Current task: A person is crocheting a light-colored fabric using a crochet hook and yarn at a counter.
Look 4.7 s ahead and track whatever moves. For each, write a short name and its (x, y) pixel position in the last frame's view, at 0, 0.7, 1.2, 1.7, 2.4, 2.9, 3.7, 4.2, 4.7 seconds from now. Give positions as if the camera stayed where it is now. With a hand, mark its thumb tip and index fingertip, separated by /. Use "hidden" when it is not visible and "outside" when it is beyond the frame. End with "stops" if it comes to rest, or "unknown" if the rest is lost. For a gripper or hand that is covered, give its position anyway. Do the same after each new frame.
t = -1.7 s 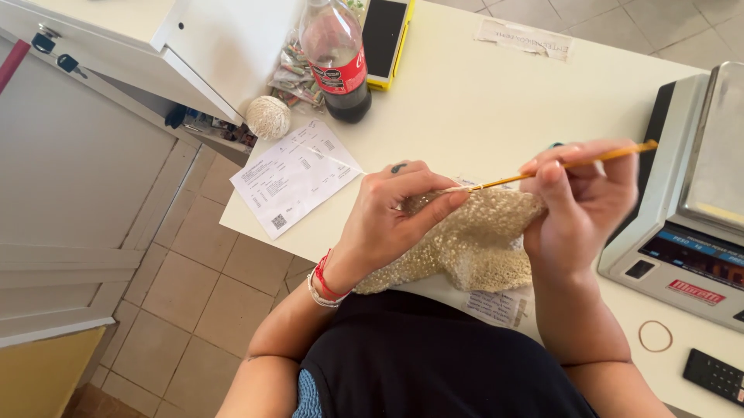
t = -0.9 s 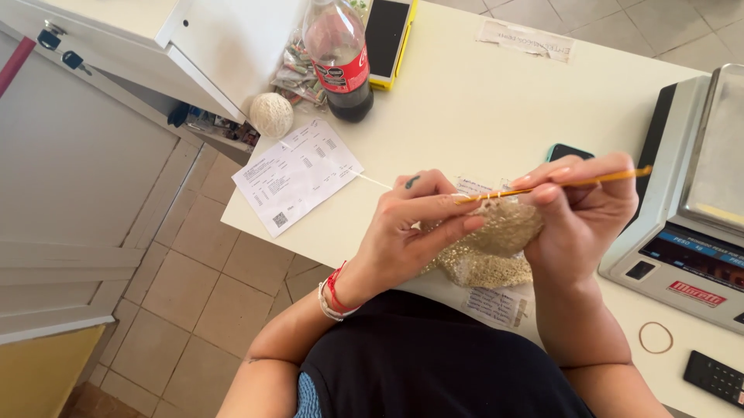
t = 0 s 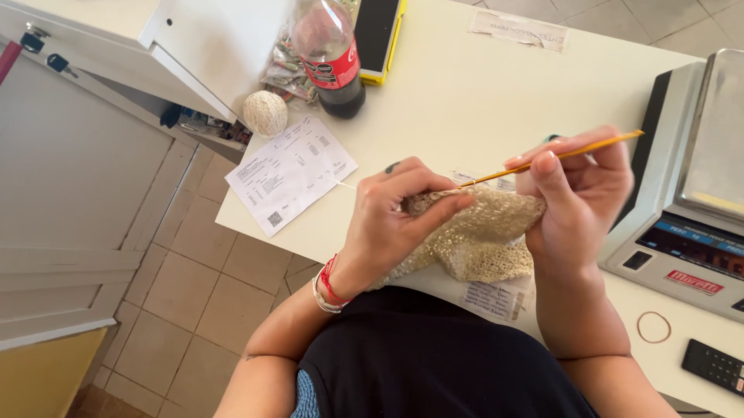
golden crochet hook: (546, 159) (491, 205) (542, 174) (521, 199) (536, 159) (544, 170) (544, 177) (497, 231) (542, 170)
cream crocheted fabric: (474, 235) (456, 240) (470, 236) (475, 239) (477, 242) (466, 234) (460, 236) (450, 235) (473, 241)
left hand: (469, 200)/(459, 194) (461, 194)/(455, 180) (452, 192)/(456, 183) (465, 206)/(467, 190) (461, 221)/(473, 221) (456, 195)/(441, 193) (447, 196)/(449, 190) (440, 181)/(440, 171) (457, 217)/(464, 202)
right hand: (544, 154)/(558, 157) (475, 201)/(495, 205) (535, 170)/(551, 170) (510, 194)/(521, 194) (547, 147)/(545, 144) (537, 164)/(547, 169) (538, 172)/(558, 175) (481, 211)/(490, 224) (547, 173)/(549, 164)

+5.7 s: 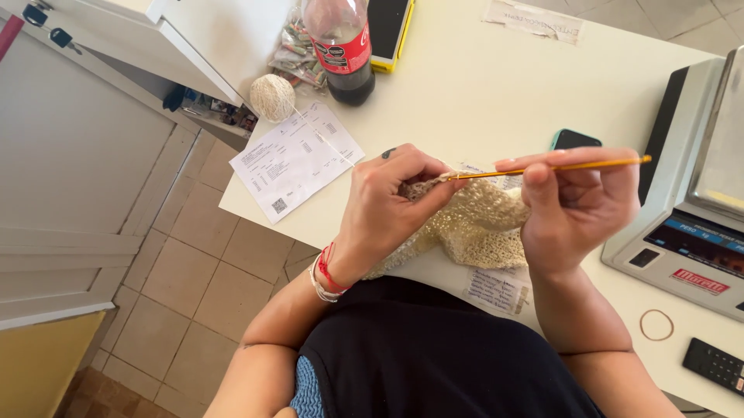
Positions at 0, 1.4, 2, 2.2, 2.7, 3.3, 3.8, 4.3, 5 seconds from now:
golden crochet hook: (546, 168) (478, 198) (532, 145) (525, 143) (504, 141) (465, 97) (490, 119) (482, 124) (476, 171)
cream crocheted fabric: (472, 226) (430, 218) (466, 229) (467, 229) (457, 223) (452, 197) (437, 217) (427, 220) (423, 228)
left hand: (460, 182)/(447, 180) (437, 153)/(431, 147) (457, 199)/(459, 202) (454, 204)/(455, 212) (449, 176)/(442, 182) (412, 126)/(403, 146) (439, 153)/(436, 160) (424, 171)/(420, 170) (436, 174)/(435, 169)
right hand: (537, 164)/(552, 164) (460, 180)/(470, 188) (542, 136)/(548, 132) (536, 131)/(539, 129) (514, 130)/(516, 137) (563, 141)/(573, 146) (471, 118)/(454, 123) (458, 131)/(473, 122) (440, 166)/(461, 167)

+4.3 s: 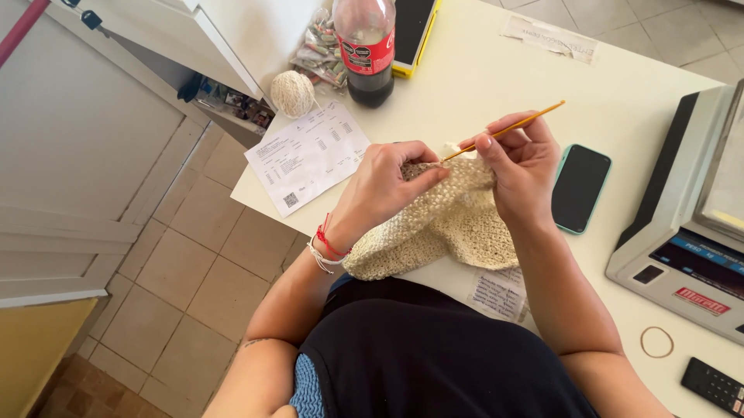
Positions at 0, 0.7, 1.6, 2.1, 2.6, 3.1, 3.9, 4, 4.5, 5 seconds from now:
golden crochet hook: (502, 131) (495, 176) (479, 195) (539, 157) (551, 148) (528, 158) (480, 191) (498, 184) (528, 168) (529, 176)
cream crocheted fabric: (442, 221) (439, 227) (442, 233) (467, 233) (472, 236) (455, 224) (444, 229) (448, 226) (460, 223) (473, 229)
left hand: (444, 173)/(439, 171) (456, 175)/(455, 171) (462, 174)/(455, 170) (474, 209)/(474, 200) (472, 208)/(480, 205) (449, 191)/(447, 187) (455, 185)/(452, 173) (456, 184)/(458, 176) (453, 177)/(455, 168) (465, 196)/(469, 190)
right hand: (478, 137)/(493, 129) (460, 168)/(481, 170) (452, 187)/(471, 202) (537, 158)/(548, 148) (552, 146)/(562, 137) (510, 151)/(530, 155) (465, 187)/(481, 192) (483, 182)/(503, 191) (520, 164)/(541, 168) (525, 175)/(544, 174)

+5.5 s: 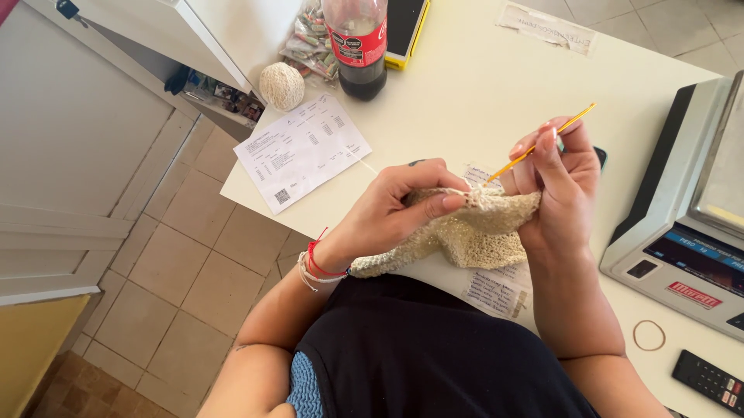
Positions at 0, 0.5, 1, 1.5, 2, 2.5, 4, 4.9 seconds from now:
golden crochet hook: (537, 145) (541, 179) (504, 184) (521, 177) (512, 168) (523, 140) (546, 162) (544, 170)
cream crocheted fabric: (472, 230) (460, 223) (453, 222) (454, 221) (460, 226) (462, 225) (454, 218) (462, 231)
left hand: (458, 199)/(469, 199) (457, 179)/(448, 176) (456, 182)/(453, 173) (446, 166)/(442, 162) (455, 186)/(457, 181) (453, 203)/(456, 196) (446, 179)/(451, 175) (459, 205)/(467, 196)
right hand: (547, 133)/(543, 139) (526, 171)/(548, 176) (483, 182)/(505, 191) (505, 170)/(522, 175) (512, 164)/(525, 163) (533, 132)/(530, 133) (548, 159)/(555, 163) (558, 169)/(557, 163)

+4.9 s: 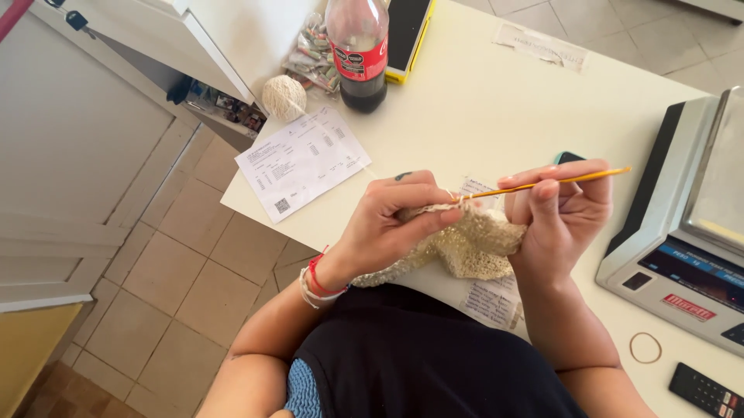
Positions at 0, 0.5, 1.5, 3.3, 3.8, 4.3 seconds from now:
golden crochet hook: (542, 183) (503, 168) hidden (429, 266) (415, 272) (428, 277)
cream crocheted fabric: (463, 242) (463, 239) (443, 209) (423, 256) (415, 248) (407, 241)
ball of cream yarn: (284, 99) (284, 99) (284, 99) (284, 99) (284, 99) (313, 153)
left hand: (460, 216)/(467, 207) (455, 207)/(458, 206) (405, 161)/(410, 164) (375, 261)/(380, 261) (370, 264)/(373, 263) (379, 270)/(384, 267)
right hand: (555, 182)/(555, 176) (518, 159)/(514, 166) (532, 130)/(534, 121) unknown

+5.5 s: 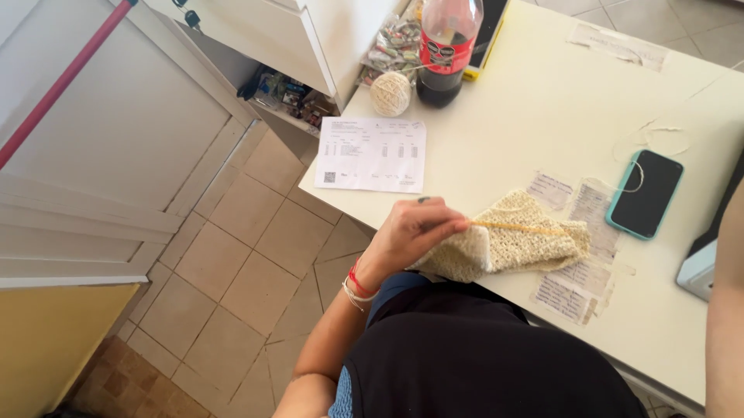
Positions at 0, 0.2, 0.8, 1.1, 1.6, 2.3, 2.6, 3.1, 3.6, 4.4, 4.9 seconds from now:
golden crochet hook: (520, 228) (534, 190) (566, 153) (545, 121) (564, 120) (567, 134) (589, 139) (571, 187) (601, 151) (623, 158) (651, 141)
cream crocheted fabric: (502, 238) (498, 235) (511, 225) (520, 209) (527, 201) (513, 212) (521, 212) (524, 220) (540, 215) (562, 221) (570, 222)
left hand: (466, 221)/(468, 228) (479, 200)/(477, 211) (493, 160)/(492, 171) (485, 131)/(479, 150) (513, 129)/(514, 136) (516, 163)/(515, 168) (519, 164)/(521, 169) (535, 169)/(531, 168) (540, 175)/(540, 169) (562, 198)/(556, 205) (569, 196)/(576, 200)

